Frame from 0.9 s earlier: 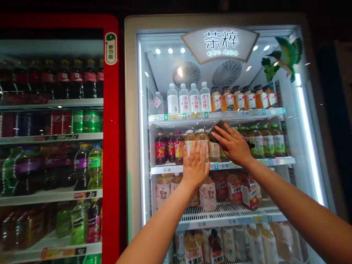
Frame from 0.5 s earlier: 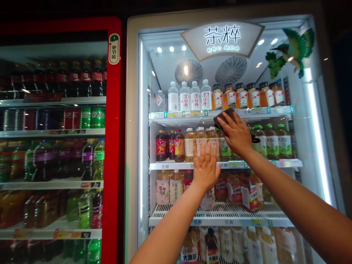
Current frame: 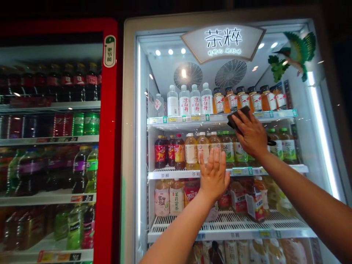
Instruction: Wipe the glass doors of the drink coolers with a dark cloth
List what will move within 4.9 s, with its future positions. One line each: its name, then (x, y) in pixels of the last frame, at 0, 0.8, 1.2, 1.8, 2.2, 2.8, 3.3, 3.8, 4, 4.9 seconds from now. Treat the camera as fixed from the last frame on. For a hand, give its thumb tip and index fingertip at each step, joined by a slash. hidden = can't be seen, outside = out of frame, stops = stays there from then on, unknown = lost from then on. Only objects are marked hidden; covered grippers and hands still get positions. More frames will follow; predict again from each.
dark cloth: (239, 120) (265, 134) (275, 125) (300, 128) (311, 122) (342, 131) (345, 153) (342, 163) (349, 139) (323, 144)
left hand: (229, 172)/(224, 153) (247, 164)/(244, 145) (266, 158)/(264, 139) (282, 153)/(284, 134) (299, 154)/(303, 135) (302, 160)/(312, 140) (303, 165)/(316, 145) (302, 172)/(313, 153) (298, 174)/(308, 154) (282, 165)/(286, 145)
right hand: (236, 131)/(232, 117) (266, 145)/(258, 132) (277, 136)/(269, 124) (303, 138)/(292, 127) (310, 133)/(302, 120) (332, 138)/(332, 122) (338, 163)/(333, 148) (337, 172)/(330, 156) (337, 149)/(336, 133) (320, 151)/(310, 141)

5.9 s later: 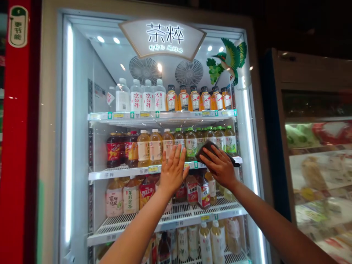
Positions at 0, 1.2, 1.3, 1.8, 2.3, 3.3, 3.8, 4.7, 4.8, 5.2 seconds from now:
dark cloth: (207, 153) (180, 160) (184, 152) (166, 152) (148, 145) (142, 139) (128, 139) (117, 162) (98, 153) (86, 159)
right hand: (209, 163)/(200, 155) (182, 170)/(171, 160) (185, 162)/(176, 151) (168, 162)/(158, 152) (165, 146)/(162, 132) (173, 162)/(166, 157) (159, 173)/(148, 161) (156, 178)/(145, 168) stops

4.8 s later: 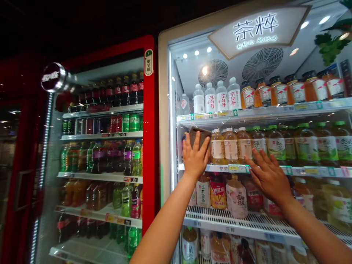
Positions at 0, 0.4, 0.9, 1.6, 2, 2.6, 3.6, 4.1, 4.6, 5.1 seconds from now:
dark cloth: (199, 140) (190, 144) (178, 150) (168, 161) (166, 170) (190, 156) (221, 165) (246, 176) (276, 182) (314, 176)
left hand: (206, 152)/(208, 138) (196, 155)/(197, 142) (183, 160)/(185, 146) (179, 171)/(177, 157) (178, 179)/(173, 165) (202, 168)/(199, 153) (233, 178)/(233, 162) (256, 187)/(260, 170) (282, 202)/(293, 184) (315, 195)/(335, 177)
right hand: (249, 169)/(245, 156) (250, 170)/(246, 158) (249, 170)/(246, 158) (251, 170)/(247, 158) (252, 170)/(246, 156) (252, 168)/(246, 153) (310, 191)/(312, 173) (308, 190)/(312, 173) (332, 197)/(332, 178) outside

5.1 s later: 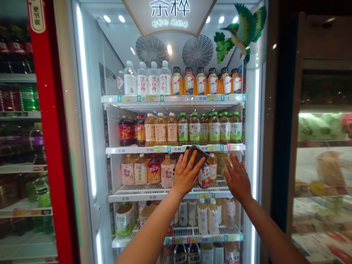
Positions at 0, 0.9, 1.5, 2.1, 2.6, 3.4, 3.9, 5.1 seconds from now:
dark cloth: (196, 158) (203, 143) (221, 138) (238, 135) (251, 144) (258, 159) (243, 159) (199, 179)
left hand: (196, 170)/(202, 157) (206, 156)/(213, 142) (221, 153)/(232, 139) (238, 148)/(250, 135) (248, 156)/(262, 147) (252, 172)/(269, 165) (239, 171)/(253, 162) (202, 189)/(207, 177)
right hand: (225, 170)/(226, 158) (249, 175)/(247, 162) (253, 173)/(248, 159) (267, 173)/(264, 158) (276, 178)/(264, 164) (292, 197)/(279, 183) (287, 197)/(274, 183) (224, 191)/(228, 178)

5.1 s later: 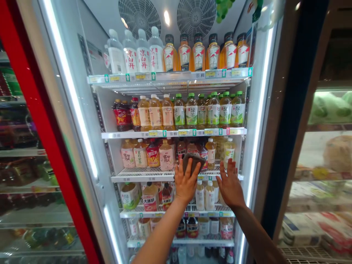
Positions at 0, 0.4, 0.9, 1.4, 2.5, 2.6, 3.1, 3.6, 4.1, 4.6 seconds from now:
dark cloth: (193, 164) (165, 154) (151, 158) (135, 155) (95, 168) (106, 171) (92, 183) (92, 194) (92, 193) (106, 191)
left hand: (195, 173)/(199, 162) (175, 166)/(173, 153) (161, 170)/(159, 156) (148, 167)/(141, 154) (109, 175)/(101, 162) (112, 179)/(107, 166) (96, 190)/(92, 178) (92, 206)/(94, 189) (96, 201)/(95, 186) (108, 199)/(111, 185)
right hand: (218, 175)/(222, 163) (219, 177)/(223, 163) (187, 182)/(182, 168) (182, 180)/(180, 166) (137, 182)/(127, 169) (138, 183)/(128, 170) (140, 184)/(129, 173) stops

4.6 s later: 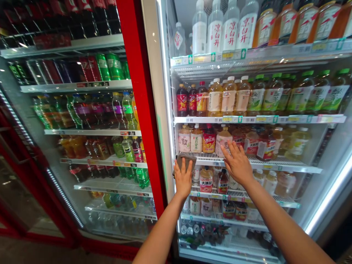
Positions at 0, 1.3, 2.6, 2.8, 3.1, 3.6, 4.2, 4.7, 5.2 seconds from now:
dark cloth: (186, 164) (213, 154) (278, 155) (267, 149) (304, 158) (318, 159) (337, 150) outside outside
left hand: (187, 171)/(191, 159) (221, 163)/(221, 150) (271, 166)/(287, 154) (269, 161)/(279, 147) (292, 167)/(314, 159) (305, 168)/(331, 162) (325, 163)/outside (350, 169)/outside (345, 176)/outside
right hand: (225, 159)/(222, 146) (278, 176)/(279, 162) (324, 178)/(330, 162) (326, 176)/(333, 160) (333, 176)/(333, 159) (346, 182)/(347, 165) outside outside outside

